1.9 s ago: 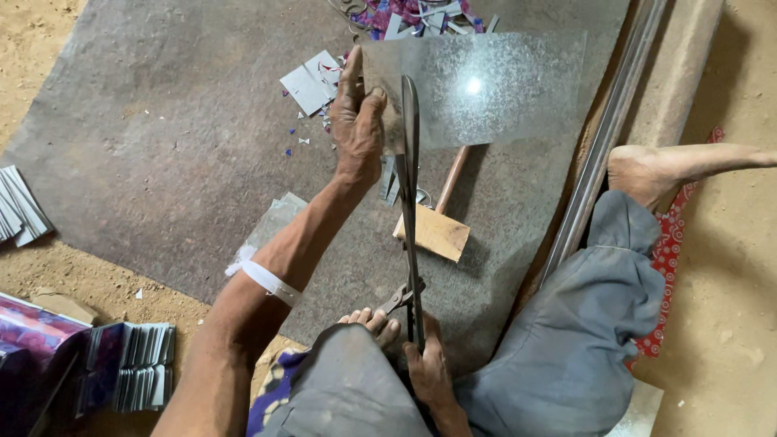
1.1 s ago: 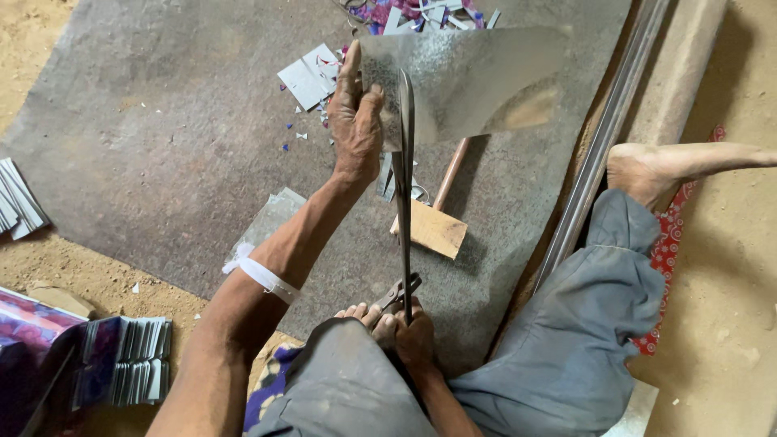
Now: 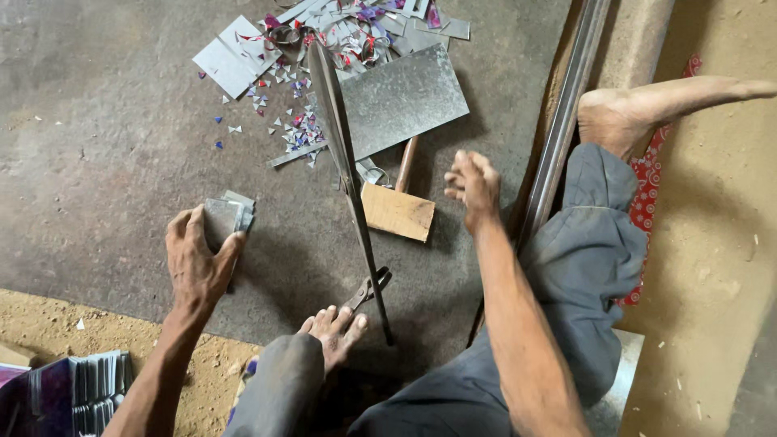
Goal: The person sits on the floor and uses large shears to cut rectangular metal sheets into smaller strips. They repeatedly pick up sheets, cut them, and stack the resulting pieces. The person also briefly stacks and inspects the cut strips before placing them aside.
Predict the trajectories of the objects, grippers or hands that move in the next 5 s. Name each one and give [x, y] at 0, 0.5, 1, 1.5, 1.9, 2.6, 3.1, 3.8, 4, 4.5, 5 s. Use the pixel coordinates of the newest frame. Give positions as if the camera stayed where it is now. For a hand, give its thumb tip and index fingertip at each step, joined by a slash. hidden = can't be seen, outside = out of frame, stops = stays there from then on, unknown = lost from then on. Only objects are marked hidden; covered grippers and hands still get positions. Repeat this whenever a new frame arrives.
shiny rectangular metal sheet: [398, 102] [494, 106] [489, 236] [436, 43] outside [422, 52] [405, 54] [398, 118] [398, 118] [443, 113] [481, 250]
small metal template strip: [221, 227] [237, 237] [355, 237] [282, 66] outside [315, 71] [311, 72] [296, 162] [242, 217] [239, 228] [384, 235]
left hand: [239, 235]/[196, 204] [248, 229]/[234, 198] [376, 235]/[341, 176] [272, 66]/outside outside [310, 73]/[268, 15] [307, 77]/[266, 21] [294, 156]/[273, 113] [263, 226]/[226, 196] [224, 207]/[242, 202] [380, 229]/[373, 185]
right hand: [460, 154]/[465, 152] [562, 131]/[543, 124] [472, 271]/[487, 245] [394, 306]/[408, 276] [382, 322]/[391, 292] [382, 317]/[382, 297] [380, 308]/[380, 293] [370, 311]/[376, 297] [427, 245]/[434, 226] [534, 142]/[530, 134] [494, 276]/[505, 255]

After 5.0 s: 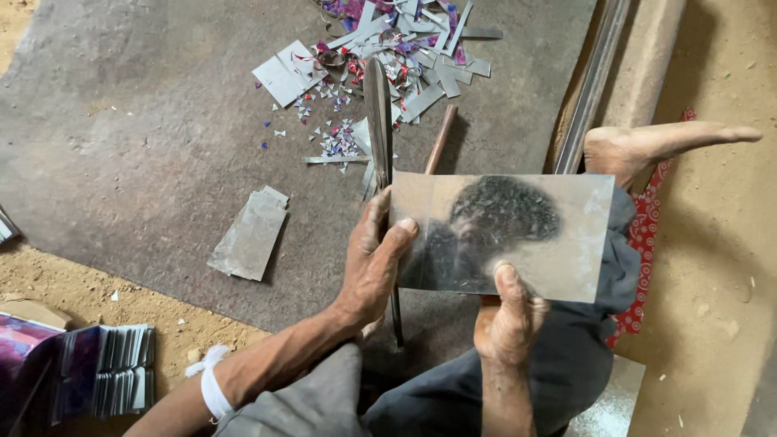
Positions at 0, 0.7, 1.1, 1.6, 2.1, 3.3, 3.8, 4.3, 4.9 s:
large metal shears: [384, 188] [384, 194] [385, 200] [379, 193] [380, 194] [387, 166] [387, 166] [389, 190] [388, 198]
shiny rectangular metal sheet: [500, 237] outside [424, 70] [421, 88] [428, 130] [433, 124] [450, 219] [419, 21] [360, 9]
small metal template strip: [410, 231] outside [350, 79] [352, 90] [358, 142] [263, 211] [390, 218] [343, 31] [316, 18]
left hand: [409, 224]/[403, 188] outside [347, 86]/[315, 33] [352, 96]/[320, 45] [354, 134]/[323, 87] [279, 212]/[264, 203] [400, 205]/[385, 169] [335, 39]/outside outside
right hand: [505, 277]/[515, 260] [389, 314]/[391, 308] [393, 338]/[400, 306] [388, 316]/[389, 306] [386, 324]/[391, 301] [472, 149]/[468, 152] [512, 282]/[509, 274] [391, 322]/[402, 300] [394, 333]/[402, 301]

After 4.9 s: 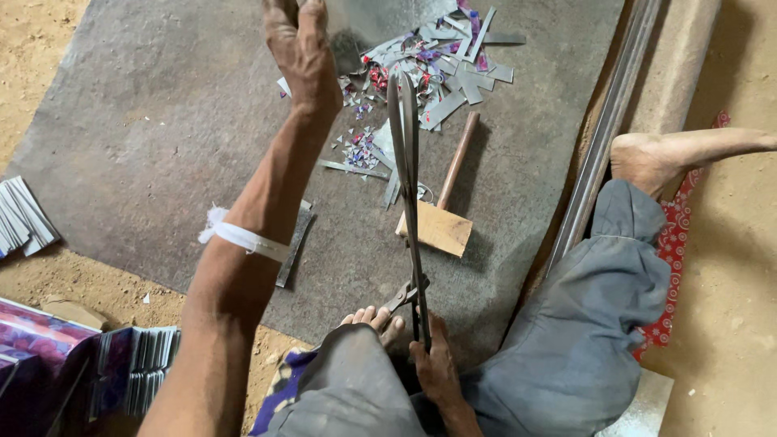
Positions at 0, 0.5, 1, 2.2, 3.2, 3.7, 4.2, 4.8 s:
shiny rectangular metal sheet: [386, 21] [433, 76] [435, 82] [422, 138] [500, 197] [471, 261] [390, 12] [426, 96]
small metal template strip: [342, 30] [380, 88] [382, 95] [364, 157] [398, 233] [430, 255] [408, 182] [382, 94]
left hand: [320, 3]/outside [378, 95]/[351, 50] [379, 98]/[354, 55] [365, 160]/[345, 124] [381, 236]/[381, 226] [418, 257]/[417, 220] outside [369, 112]/[353, 54]
right hand: [414, 341]/[422, 308] [412, 341]/[422, 309] [411, 327]/[410, 319] [401, 315]/[407, 304] [526, 230]/[522, 226] [497, 289]/[493, 273] [406, 319]/[411, 310] [412, 339]/[423, 304]

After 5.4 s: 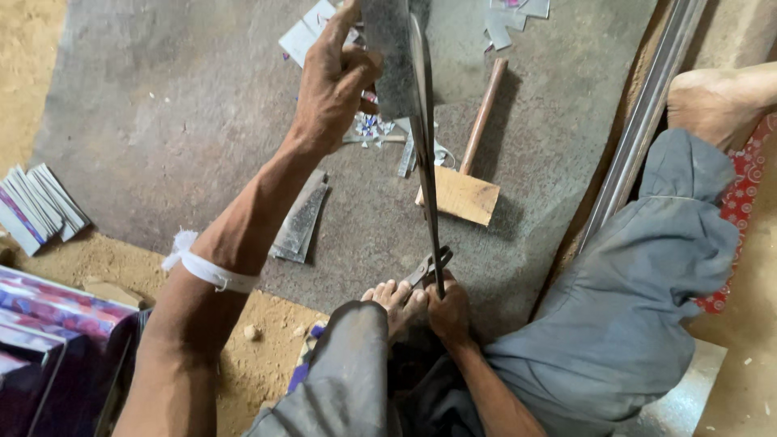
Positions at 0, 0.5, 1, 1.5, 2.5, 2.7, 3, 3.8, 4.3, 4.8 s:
large metal shears: [427, 158] [429, 166] [429, 166] [425, 162] [427, 165] [427, 165] [427, 165] [427, 165] [433, 157] [431, 173]
shiny rectangular metal sheet: [442, 51] [444, 99] [455, 111] [436, 125] [491, 165] [531, 278] [551, 282] [470, 223] outside [405, 38]
small metal template strip: [390, 58] [401, 104] [403, 123] [363, 156] [353, 190] [503, 253] [506, 253] [448, 217] outside [385, 46]
left hand: [375, 61]/outside [381, 118]/[367, 57] [386, 135]/[369, 82] [347, 161]/[351, 130] [363, 222]/[343, 184] [485, 284]/[494, 220] [511, 287]/[500, 233] [440, 234]/[432, 187] outside [390, 56]/outside
right hand: [431, 283]/[430, 285] [433, 291]/[435, 285] [432, 296]/[436, 280] [427, 295]/[438, 279] [508, 174]/[529, 135] [524, 241]/[534, 214] [605, 221]/[572, 206] [440, 288]/[455, 246] [438, 294]/[442, 281] [438, 310]/[447, 279]

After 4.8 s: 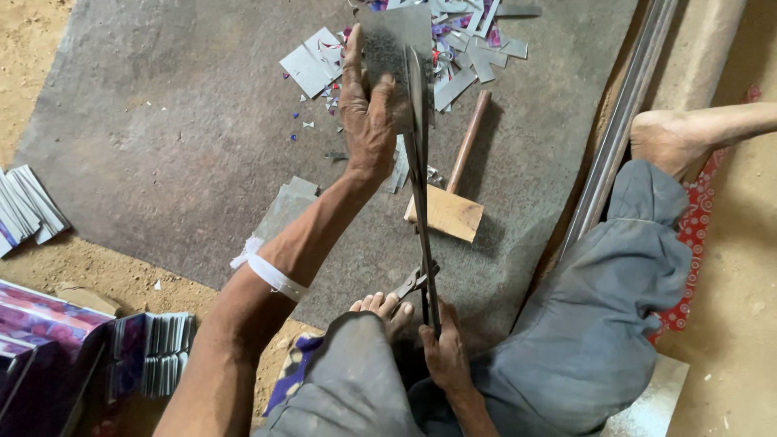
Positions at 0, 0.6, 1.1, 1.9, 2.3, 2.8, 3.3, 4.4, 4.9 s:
large metal shears: [420, 192] [417, 182] [416, 184] [405, 182] [407, 180] [429, 189] stops
shiny rectangular metal sheet: [404, 67] [407, 80] [412, 123] hidden hidden hidden hidden hidden hidden
small metal template strip: [384, 73] [387, 83] [391, 126] [282, 211] hidden hidden hidden hidden hidden
stack of cut metal strips: [285, 212] [285, 212] [285, 212] [285, 212] [304, 221] [303, 227] [314, 224] [426, 245] [443, 281]
left hand: [387, 82]/[355, 25] [387, 89]/[359, 43] [388, 130]/[361, 85] [305, 227]/[259, 190] [296, 233]/[274, 196] [301, 239]/[277, 214] [307, 231]/[292, 214] [392, 111]/[410, 115] [440, 254]/[432, 204]
right hand: [423, 325]/[432, 295] [417, 307]/[419, 298] [420, 313]/[425, 294] [401, 294]/[403, 294] [400, 296]/[402, 295] [424, 305]/[441, 284] [382, 288]/[392, 265] [373, 295]/[397, 223] [418, 313]/[414, 273]

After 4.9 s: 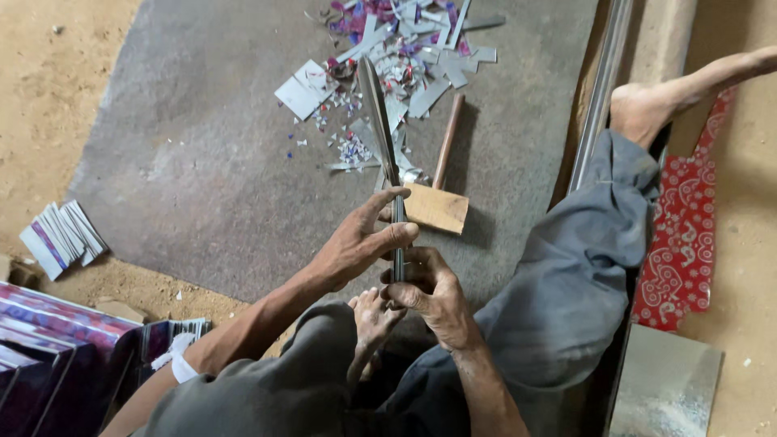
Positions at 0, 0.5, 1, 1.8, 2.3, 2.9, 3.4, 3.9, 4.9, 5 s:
stack of cut metal strips: [398, 240] [400, 252] [400, 253] stops
left hand: [410, 229]/[407, 191] [406, 236]/[405, 198] [405, 237]/[407, 198] [401, 235]/[405, 202] stops

